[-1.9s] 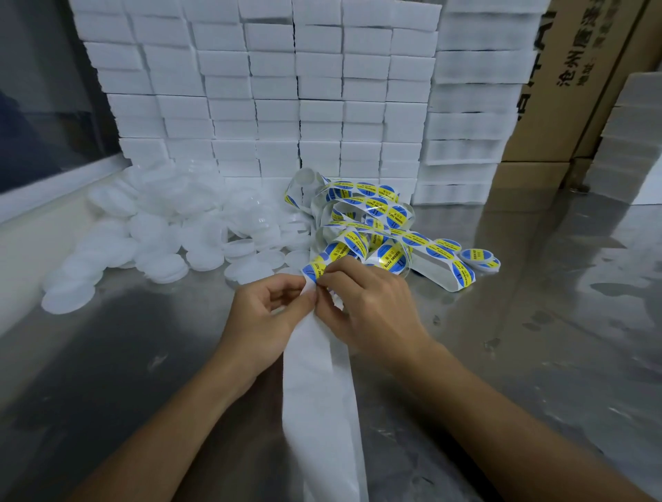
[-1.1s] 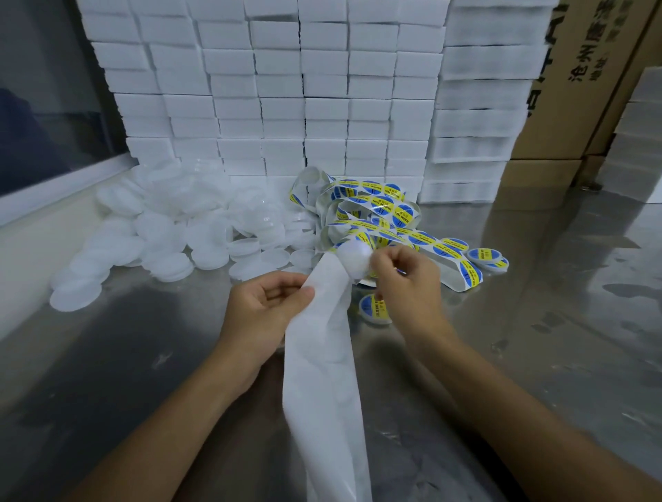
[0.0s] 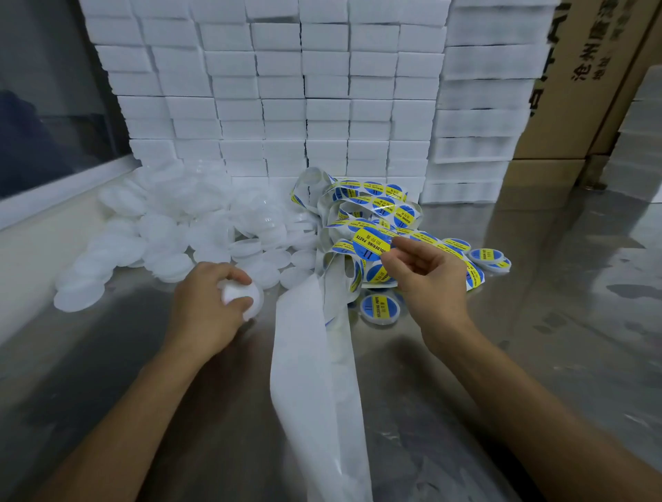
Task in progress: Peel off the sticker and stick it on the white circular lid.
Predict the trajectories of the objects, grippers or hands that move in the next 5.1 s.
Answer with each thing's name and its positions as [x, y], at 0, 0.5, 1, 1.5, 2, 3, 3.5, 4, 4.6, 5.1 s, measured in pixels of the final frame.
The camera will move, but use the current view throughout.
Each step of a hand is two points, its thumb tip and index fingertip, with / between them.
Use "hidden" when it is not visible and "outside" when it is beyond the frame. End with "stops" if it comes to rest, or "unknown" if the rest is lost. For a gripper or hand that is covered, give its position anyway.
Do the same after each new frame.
round blue and yellow sticker: [372, 241] [378, 248] [360, 264] [360, 260] [357, 248] [370, 242] [365, 245] [373, 240] [350, 246] [333, 258]
white lid with blue and yellow label: [242, 299] [253, 274] [247, 260] [261, 264] [273, 270] [276, 317] stops
white circular lid: [262, 274] hidden hidden hidden hidden [264, 279] [263, 264] [275, 270] [301, 254] [328, 260]
left hand: [246, 298]/[247, 277] [236, 269]/[248, 259] [247, 264]/[246, 265] [256, 266]/[264, 254] [266, 272]/[264, 266] [254, 285]/[249, 271] [269, 259]/[273, 257] [266, 257]/[271, 260] [288, 261]/[281, 245] [312, 269]/[306, 251]
right hand: [384, 255]/[392, 238] [378, 254]/[383, 255] [370, 268]/[372, 263] [373, 258]/[371, 260] [374, 253]/[375, 245] [383, 246]/[385, 240] [379, 250]/[381, 243] [379, 250]/[381, 248] [370, 249]/[384, 235] [354, 260]/[381, 255]

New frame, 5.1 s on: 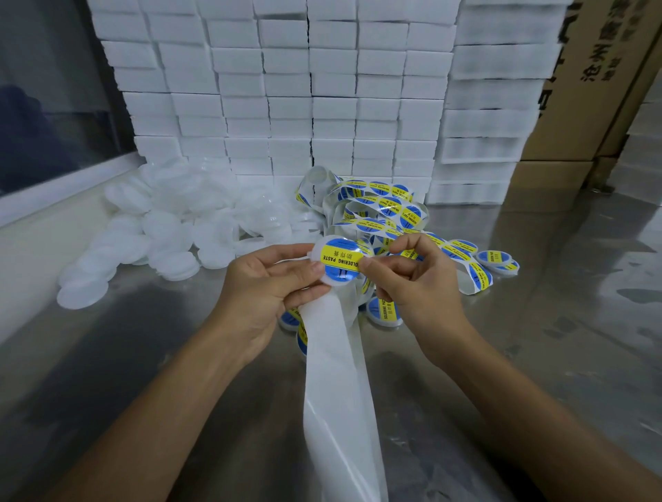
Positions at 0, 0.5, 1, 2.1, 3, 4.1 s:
round blue and yellow sticker: [341, 259] [341, 263] [344, 263] [347, 269] [343, 267] [496, 266]
white circular lid: [336, 260] [339, 263] [342, 263] [346, 270] [342, 268] [496, 268]
left hand: [320, 269]/[314, 251] [325, 272]/[318, 252] [340, 280]/[332, 255] [339, 277]/[351, 258] [332, 255]/[335, 266] [313, 282]/[319, 264]
right hand: [363, 261]/[391, 255] [358, 263]/[389, 261] [361, 260]/[379, 265] [343, 275]/[349, 253] [330, 289]/[345, 248] [366, 266]/[375, 274]

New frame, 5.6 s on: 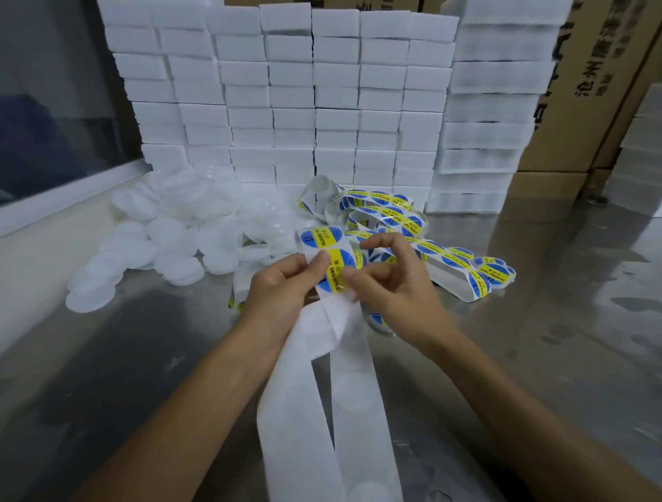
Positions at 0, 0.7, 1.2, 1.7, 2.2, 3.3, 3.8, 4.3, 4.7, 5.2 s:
long sticker backing strip: [335, 295] [349, 288] [345, 287] [343, 286] [347, 301] stops
round blue and yellow sticker: [335, 270] [347, 258] [344, 255] [352, 258] [398, 233] [372, 248] [368, 252] [378, 237] [375, 210] [382, 229]
white circular lid: [182, 269] [182, 269] [182, 269] [182, 269] hidden [176, 275] [240, 281] [279, 248] [332, 251] [328, 252]
round blue and yellow sticker: [322, 237] [334, 232] [332, 230] [330, 244] [342, 298] stops
left hand: [330, 254]/[339, 265] [330, 263]/[345, 269] [348, 272]/[352, 281] [338, 288]/[350, 285] [240, 236]/[244, 273] [194, 288]/[187, 279] [241, 246]/[234, 257] [261, 251]/[266, 238] [313, 256]/[310, 248] [313, 266]/[308, 256]
right hand: [346, 271]/[361, 255] [358, 267]/[353, 248] [352, 277]/[348, 270] [364, 271]/[363, 278] [407, 244]/[402, 243] [391, 247]/[389, 245] [380, 256]/[386, 242] [391, 246]/[393, 242] [347, 267]/[379, 221] [394, 235]/[393, 235]

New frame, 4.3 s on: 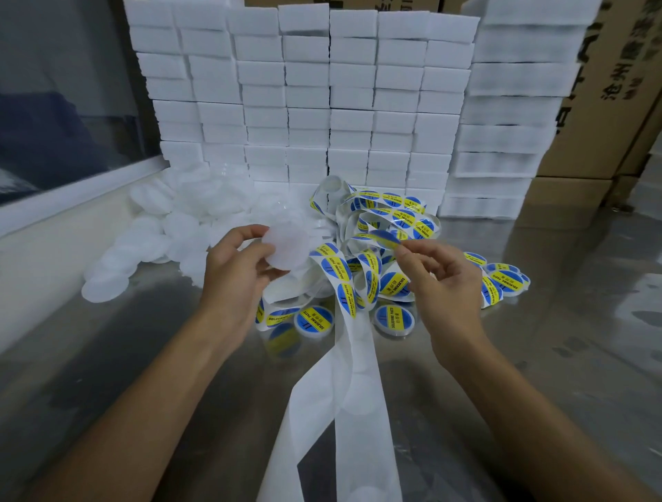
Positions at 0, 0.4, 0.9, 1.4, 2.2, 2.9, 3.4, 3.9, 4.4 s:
round blue and yellow sticker: [386, 239] [384, 212] [390, 231] [350, 257] [355, 263] [364, 270] [369, 289] [346, 285] [352, 278]
white circular lid: [286, 246] [338, 251] [334, 252] [345, 257] [352, 262] [361, 270] [368, 290] [346, 285] [351, 278]
left hand: [269, 248]/[274, 236] [320, 256]/[317, 247] [320, 265]/[315, 255] [329, 267]/[326, 254] [343, 271]/[333, 257] [361, 287]/[366, 252] [357, 291]/[374, 274] [334, 263]/[348, 277] [332, 262]/[340, 260]
right hand: [400, 249]/[401, 244] [353, 268]/[388, 223] [402, 238]/[401, 237] [370, 257]/[371, 254] [371, 259]/[372, 254] [361, 265]/[372, 267] [374, 252]/[399, 292] [352, 273]/[374, 274] [345, 286]/[376, 271]

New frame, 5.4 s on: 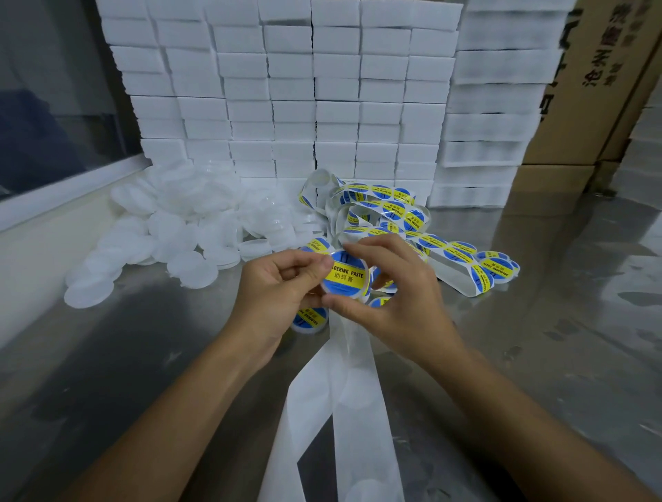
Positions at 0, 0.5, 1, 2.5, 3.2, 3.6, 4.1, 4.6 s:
long sticker backing strip: [349, 323] [349, 323] [349, 323] [340, 283] [347, 281] [346, 294] stops
round blue and yellow sticker: [344, 274] [513, 272] [509, 276] stops
white circular lid: [344, 275] [513, 274] [509, 278] stops
round blue and yellow sticker: [340, 294] [340, 294] [340, 294] [337, 253] [368, 254] [396, 216] [386, 222] [389, 226]
white circular lid: [199, 273] [199, 273] [199, 273] [199, 273] [199, 273] [203, 279] [207, 285] [241, 253]
left hand: [329, 260]/[331, 259] [300, 263]/[300, 273] [315, 281]/[310, 286] [328, 281]/[331, 286] [329, 289]/[340, 285] [248, 234]/[251, 264] [219, 282]/[203, 282] [253, 262]/[241, 241]
right hand: [325, 297]/[342, 248] [496, 267]/[503, 266] [412, 255]/[408, 247] [353, 269]/[350, 262] [382, 261]/[383, 270] [409, 235]/[406, 235] [397, 239]/[398, 232] [399, 237]/[403, 228]

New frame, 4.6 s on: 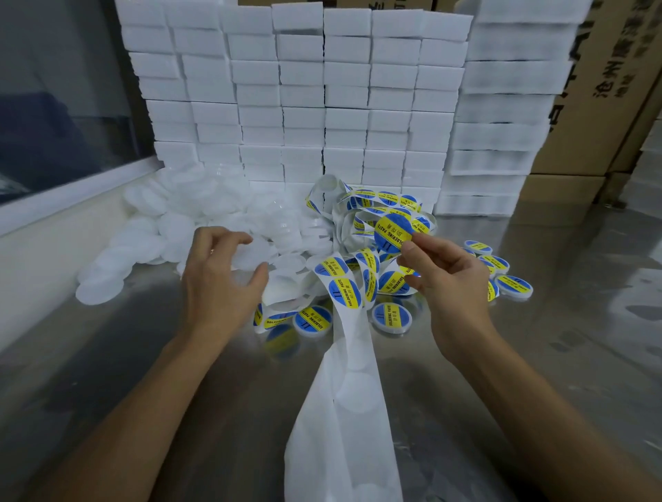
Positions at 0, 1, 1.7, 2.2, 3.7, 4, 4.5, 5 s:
round blue and yellow sticker: [394, 233] [366, 224] [347, 256] [345, 258] [367, 284] [355, 274] [353, 279] [347, 266]
white circular lid: [248, 256] [343, 253] [341, 255] [342, 257] [365, 284] [355, 274] [353, 280] [347, 267]
left hand: [260, 264]/[248, 244] [325, 259]/[321, 239] [328, 264]/[322, 248] [329, 266]/[324, 253] [356, 296]/[366, 262] [341, 279]/[355, 258] [335, 279]/[345, 263] [329, 270]/[329, 262]
right hand: [404, 244]/[409, 235] [358, 265]/[378, 233] [362, 260]/[364, 256] [363, 260]/[365, 258] [358, 258]/[388, 283] [365, 264]/[371, 259] [365, 261]/[379, 275] [341, 286]/[354, 247]

